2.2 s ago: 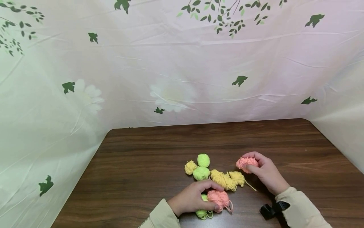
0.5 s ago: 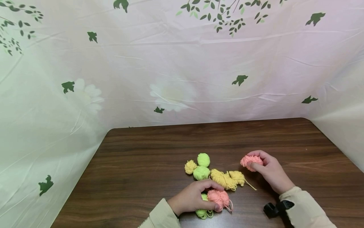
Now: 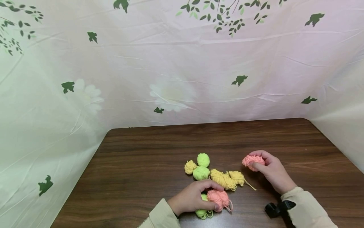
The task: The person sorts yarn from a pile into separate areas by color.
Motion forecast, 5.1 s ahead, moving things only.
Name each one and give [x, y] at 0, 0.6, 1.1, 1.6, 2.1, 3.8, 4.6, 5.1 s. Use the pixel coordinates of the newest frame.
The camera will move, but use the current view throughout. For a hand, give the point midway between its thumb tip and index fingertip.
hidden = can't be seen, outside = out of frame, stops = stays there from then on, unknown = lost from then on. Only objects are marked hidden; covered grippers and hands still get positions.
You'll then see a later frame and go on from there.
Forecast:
pink yarn bundle: [254, 161] [256, 161] [258, 159] [257, 158] [256, 156] [262, 153] [266, 152] [270, 151]
right hand: [254, 162] [256, 161] [259, 157] [259, 156] [258, 155] [265, 152] [269, 152] [274, 151]

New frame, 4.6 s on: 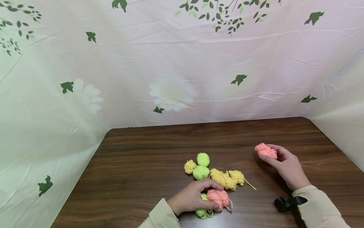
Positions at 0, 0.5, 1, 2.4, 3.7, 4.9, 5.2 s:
pink yarn bundle with loose tail: [218, 199] [218, 199] [218, 199] [219, 199] [220, 196] [216, 192] [214, 190]
left hand: [225, 201] [225, 201] [225, 201] [227, 203] [228, 199] [224, 195] [222, 193]
right hand: [269, 151] [274, 150] [273, 153] [275, 152] [279, 149] [267, 150] [260, 155]

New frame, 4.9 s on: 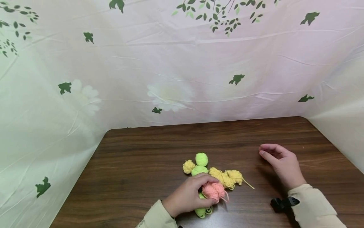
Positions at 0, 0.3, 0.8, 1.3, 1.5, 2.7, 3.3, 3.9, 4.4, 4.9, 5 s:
pink yarn bundle with loose tail: [214, 191] [212, 190] [211, 188] [210, 187] [211, 187] [209, 185] [208, 184] [207, 183] [205, 181] [202, 179] [201, 179]
left hand: [222, 194] [220, 193] [219, 192] [218, 191] [218, 190] [216, 189] [215, 187] [214, 187] [212, 184] [209, 181] [208, 181]
right hand: [265, 150] [258, 154] [250, 160] [245, 166] [243, 168] [238, 175] stops

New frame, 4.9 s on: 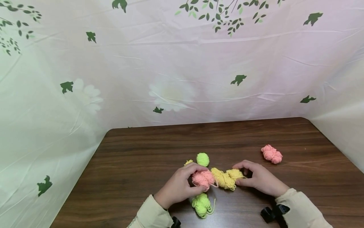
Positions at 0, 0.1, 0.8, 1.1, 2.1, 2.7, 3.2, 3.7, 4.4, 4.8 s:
pink yarn bundle with loose tail: [203, 179] [203, 179] [200, 177] [199, 177] [198, 175] [197, 174] [197, 173] [194, 171] stops
left hand: [211, 182] [210, 182] [206, 180] [205, 179] [203, 177] [202, 175] [203, 174] [201, 172] stops

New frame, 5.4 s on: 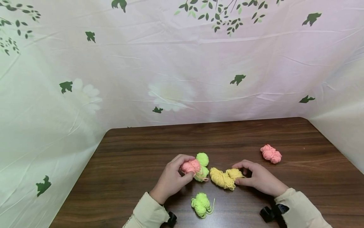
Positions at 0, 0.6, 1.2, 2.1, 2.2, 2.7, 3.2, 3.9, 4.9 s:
pink yarn bundle with loose tail: [191, 167] [190, 166] [186, 163] [180, 159] [180, 159] [178, 158] [177, 158] [174, 156] [170, 155]
left hand: [197, 168] [196, 167] [192, 164] [186, 160] [185, 160] [183, 159] [181, 159] [179, 157] [175, 155]

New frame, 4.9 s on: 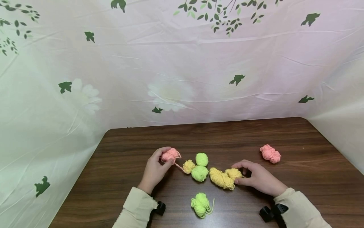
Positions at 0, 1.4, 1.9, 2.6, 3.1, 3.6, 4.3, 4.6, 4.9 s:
pink yarn bundle with loose tail: [169, 155] [161, 153] stops
small yellow yarn bundle: [233, 174] [233, 174] [233, 174] [233, 174] [234, 175] [235, 174] [236, 172] [237, 170] [237, 167]
left hand: [174, 155] [164, 152] [161, 153] [161, 152] [163, 150] [171, 152] [179, 156] [183, 159] [187, 162]

